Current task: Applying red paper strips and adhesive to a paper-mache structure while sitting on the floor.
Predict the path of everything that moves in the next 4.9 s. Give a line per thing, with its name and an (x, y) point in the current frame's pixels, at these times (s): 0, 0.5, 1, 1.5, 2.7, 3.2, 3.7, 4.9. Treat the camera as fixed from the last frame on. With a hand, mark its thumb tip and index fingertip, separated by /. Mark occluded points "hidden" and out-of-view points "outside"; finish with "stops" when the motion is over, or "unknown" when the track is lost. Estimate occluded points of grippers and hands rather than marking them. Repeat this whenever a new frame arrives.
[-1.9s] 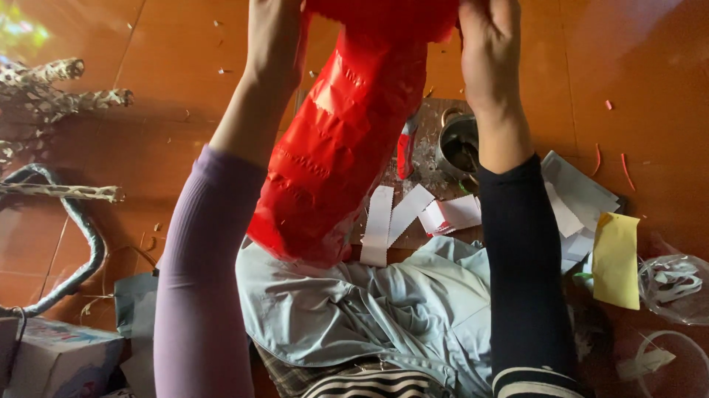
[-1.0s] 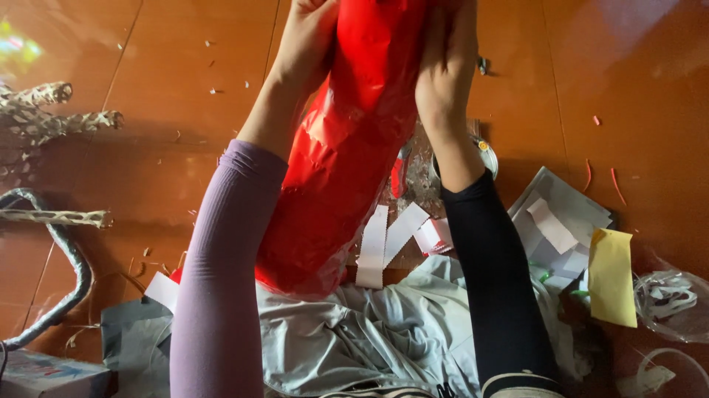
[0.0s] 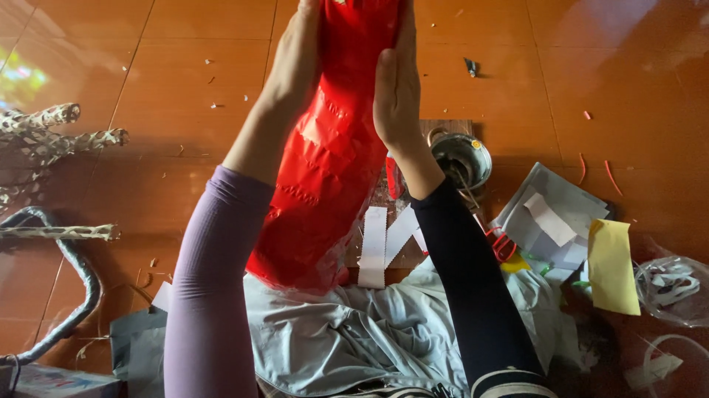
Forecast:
red paper strip with white back: hidden hidden (443, 238) (444, 238) (397, 250) (397, 254) (396, 249) (387, 256)
wooden glue stick: (470, 199) (470, 199) (470, 199) (470, 199) (470, 199) (470, 199) (470, 199) (437, 243)
stack of white-backed paper strips: (424, 231) (424, 231) (465, 229) (463, 231) (461, 236) (461, 236) (464, 239) (450, 225)
left hand: outside (283, 78)/(286, 104) (409, 286)/(415, 279) (400, 274)/(409, 275) (395, 268)/(397, 260) (393, 265)/(402, 259) (394, 264)/(397, 259) (384, 263)/(386, 264)
right hand: (390, 53)/(404, 10) (459, 120)/(444, 106) (439, 252)/(444, 255) (456, 239)/(459, 239) (411, 253)/(416, 244) (410, 257)/(420, 240) (472, 253)/(482, 246) (453, 267)/(445, 266)

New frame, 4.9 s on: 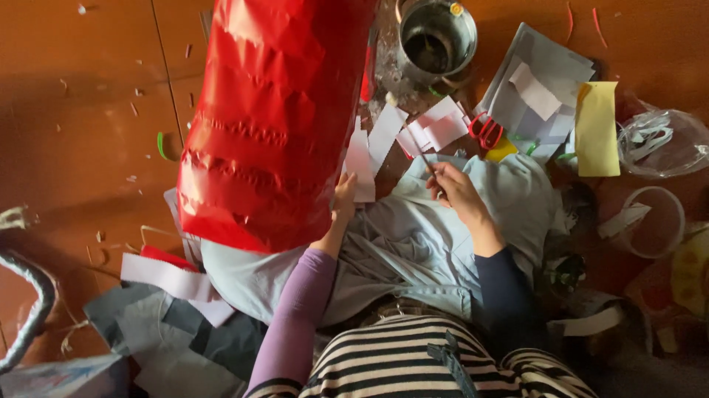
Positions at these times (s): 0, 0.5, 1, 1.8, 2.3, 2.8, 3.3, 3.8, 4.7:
red paper strip with white back: (358, 164) (355, 168) (351, 148) (356, 169) (358, 172) (357, 172) (361, 167) (365, 162) (344, 213)
wooden glue stick: (417, 146) (361, 158) (377, 184) (356, 152) (361, 165) (419, 109) (373, 163) (451, 65) (421, 111)
left hand: (356, 173)/(357, 172) (351, 174)/(354, 177) (348, 169)/(353, 171) (345, 171)/(352, 167) (347, 173)/(347, 173) (349, 176)/(354, 175) (346, 162)/(346, 160) (350, 163)/(355, 156) (355, 238)/(351, 229)
right hand: (438, 171)/(428, 171) (390, 180)/(377, 163) (404, 200)/(397, 192) (382, 177)/(369, 161) (385, 183)/(374, 169) (429, 134)/(426, 114) (402, 188)/(394, 175) (462, 103)/(463, 91) (367, 233)/(367, 219)

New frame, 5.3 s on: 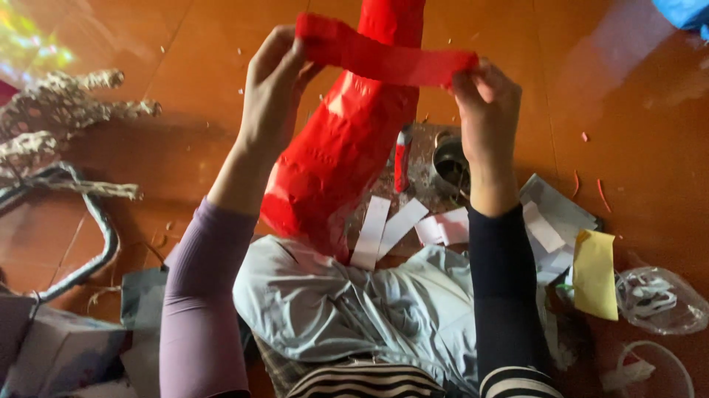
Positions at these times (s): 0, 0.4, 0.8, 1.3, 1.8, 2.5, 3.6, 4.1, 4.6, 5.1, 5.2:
red paper strip with white back: (385, 62) (378, 18) (369, 25) (365, 40) (376, 29) (375, 35) (377, 46) hidden hidden hidden hidden
red paper strip with white back: hidden hidden hidden hidden hidden hidden hidden hidden (451, 229) (395, 253) (388, 266)
left hand: (303, 47)/(314, 45) outside outside outside outside outside (340, 17)/(368, 25) (384, 253)/(398, 250) (384, 300)/(388, 289) (386, 262)/(389, 261) (381, 268)/(386, 269)
right hand: (457, 76)/(449, 76) (418, 29)/(416, 16) (408, 23)/(402, 18) (399, 29)/(397, 8) (421, 25)/(423, 21) (430, 26)/(430, 14) (409, 85)/(413, 53) (406, 243)/(409, 244) (439, 246)/(445, 238) (404, 249)/(407, 236) (432, 216)/(438, 211)

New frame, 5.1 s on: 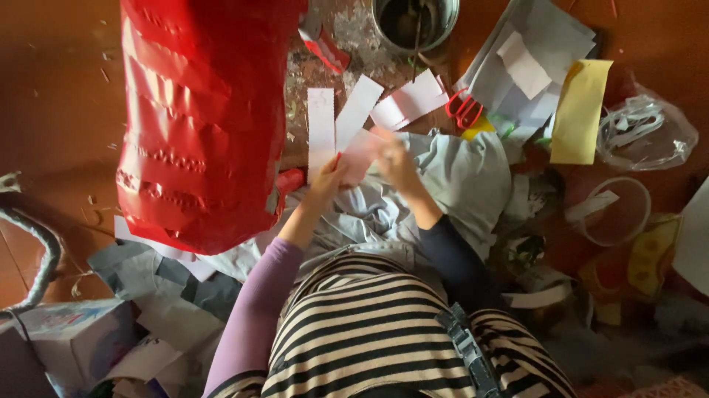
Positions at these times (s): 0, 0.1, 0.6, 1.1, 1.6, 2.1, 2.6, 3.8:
red paper strip with white back: (359, 155) (354, 165) (351, 184) (323, 132) (323, 153) (332, 165) (331, 165) (326, 138)
wooden glue stick: (418, 39) (418, 39) (401, 60) (374, 158) (317, 155) (325, 159) (347, 171) (396, 175)
left hand: (350, 164)/(354, 156) (346, 172)/(352, 167) (343, 185)/(339, 178) (319, 140)/(322, 144) (327, 157)/(318, 151) (336, 167)/(325, 159) (339, 164)/(339, 162) (307, 133)/(327, 121)
right hand: (370, 157)/(369, 137) (398, 98)/(405, 86) (409, 83)/(410, 69) (391, 170)/(381, 167) (352, 169)/(337, 157) (361, 182)/(346, 165) (377, 193)/(365, 181) (405, 202)/(400, 185)

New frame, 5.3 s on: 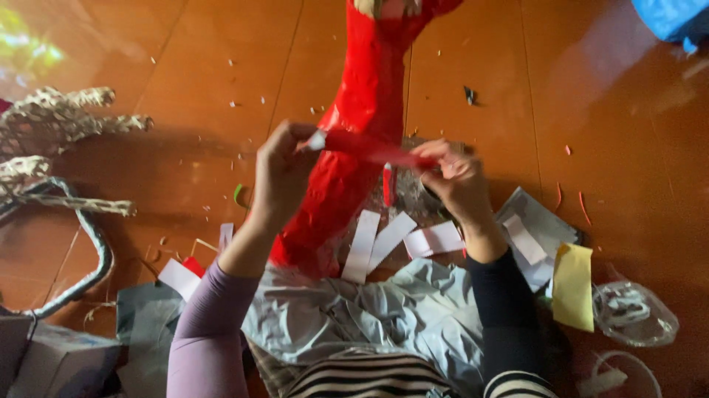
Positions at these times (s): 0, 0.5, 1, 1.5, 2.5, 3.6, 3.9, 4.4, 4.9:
red paper strip with white back: (374, 149) (398, 18) (395, 24) (391, 21) (383, 14) outside (388, 4) hidden hidden
red paper strip with white back: (361, 245) (361, 245) (361, 245) (361, 245) (361, 245) (361, 245) (361, 245) (361, 245) (386, 219)
left hand: (321, 146)/(321, 137) outside outside outside outside outside outside (249, 31)/(296, 38) (374, 285)/(378, 286)
right hand: (413, 168)/(416, 162) (444, 41)/(437, 47) (442, 32)/(435, 35) (437, 33)/(432, 34) (432, 32)/(432, 32) (461, 31)/(478, 4) (381, 58)/(425, 23) (445, 151)/(450, 138) (381, 240)/(382, 236)

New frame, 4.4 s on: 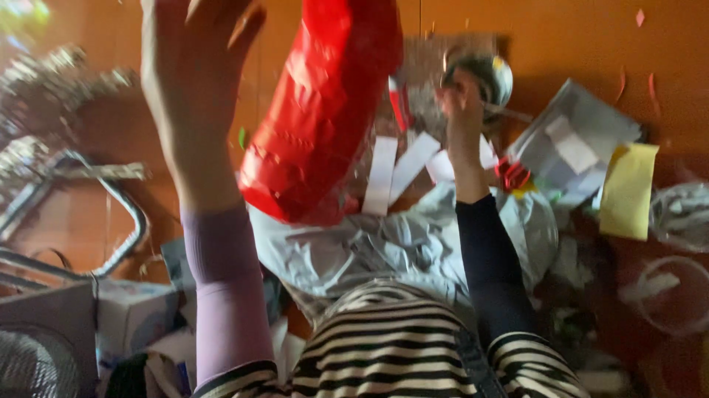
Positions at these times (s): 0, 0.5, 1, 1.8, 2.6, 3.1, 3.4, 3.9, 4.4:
red paper strip with white back: (380, 175) (397, 175) (378, 191) (381, 186) (386, 193) (384, 200) (384, 192) (383, 185) (386, 193)
wooden glue stick: (506, 113) (506, 113) (506, 113) (447, 115) (384, 167) (391, 215) (388, 219) (388, 164) (397, 168)
left hand: (146, 9)/(207, 3) (391, 250)/(396, 249) (382, 214)/(364, 213) (385, 221)/(368, 207) (387, 219)/(386, 220) (384, 215)/(389, 212) (378, 207)/(387, 205) (377, 210)/(391, 209) (379, 216)/(393, 215)
right hand: (445, 93)/(450, 75) (394, 200)/(395, 196) (445, 155)/(439, 145) (468, 140)/(464, 137) (407, 192)/(398, 181) (418, 242)/(411, 231) (412, 248)/(410, 240) (408, 198)/(402, 182) (412, 199)/(406, 181)

